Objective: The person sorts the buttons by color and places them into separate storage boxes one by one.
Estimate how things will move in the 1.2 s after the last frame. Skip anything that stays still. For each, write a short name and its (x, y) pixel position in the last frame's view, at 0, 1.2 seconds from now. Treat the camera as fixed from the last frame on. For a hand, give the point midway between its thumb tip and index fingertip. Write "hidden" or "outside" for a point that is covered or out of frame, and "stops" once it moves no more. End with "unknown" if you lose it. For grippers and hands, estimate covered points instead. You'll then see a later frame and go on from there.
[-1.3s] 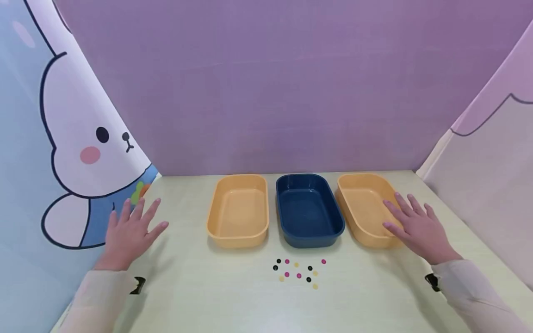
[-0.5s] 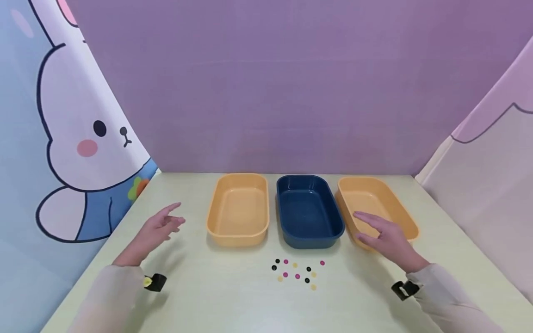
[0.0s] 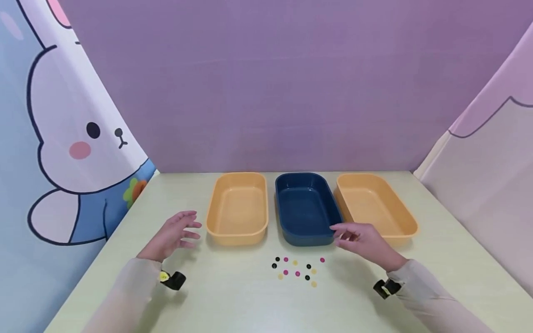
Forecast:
left hand: (194, 215) (213, 219)
right hand: (331, 237) (309, 261)

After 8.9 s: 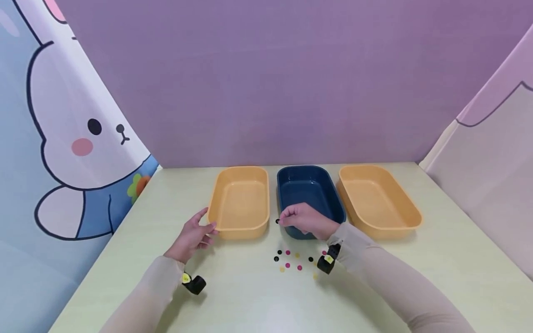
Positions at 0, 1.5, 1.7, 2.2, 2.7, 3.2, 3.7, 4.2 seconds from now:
small black button: (277, 221) (251, 194) (250, 200) (248, 220) stops
right hand: (277, 224) (250, 197) (251, 195) (258, 198) (271, 217) (304, 243) (317, 257) (314, 260)

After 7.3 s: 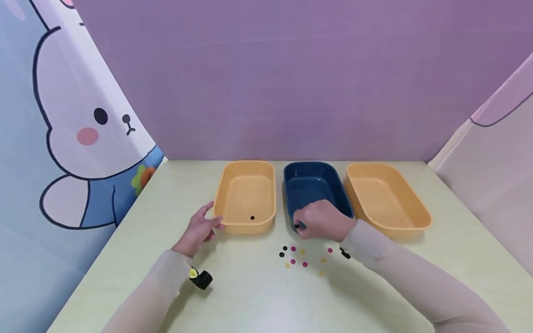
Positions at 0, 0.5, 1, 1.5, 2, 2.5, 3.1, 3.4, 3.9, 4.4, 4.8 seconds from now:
small black button: (297, 226) (282, 210) (266, 196) (258, 189) (254, 185) (258, 208) stops
right hand: (297, 228) (282, 212) (265, 198) (258, 193) (254, 189) (256, 195) (264, 218) (271, 231) (276, 242) (280, 254) (281, 257)

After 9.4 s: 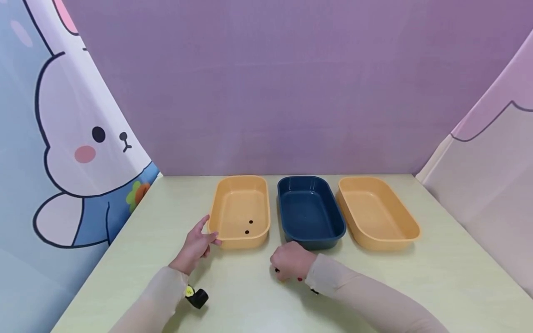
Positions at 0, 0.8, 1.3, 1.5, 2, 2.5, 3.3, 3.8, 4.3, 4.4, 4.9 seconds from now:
small black button: (277, 270) (274, 239) (270, 227) (270, 223) (261, 218) (251, 213) (246, 209) (248, 224) stops
right hand: (282, 272) (274, 243) (268, 230) (268, 226) (261, 220) (251, 217) (244, 213) (249, 207) (262, 233) (269, 242) (279, 263)

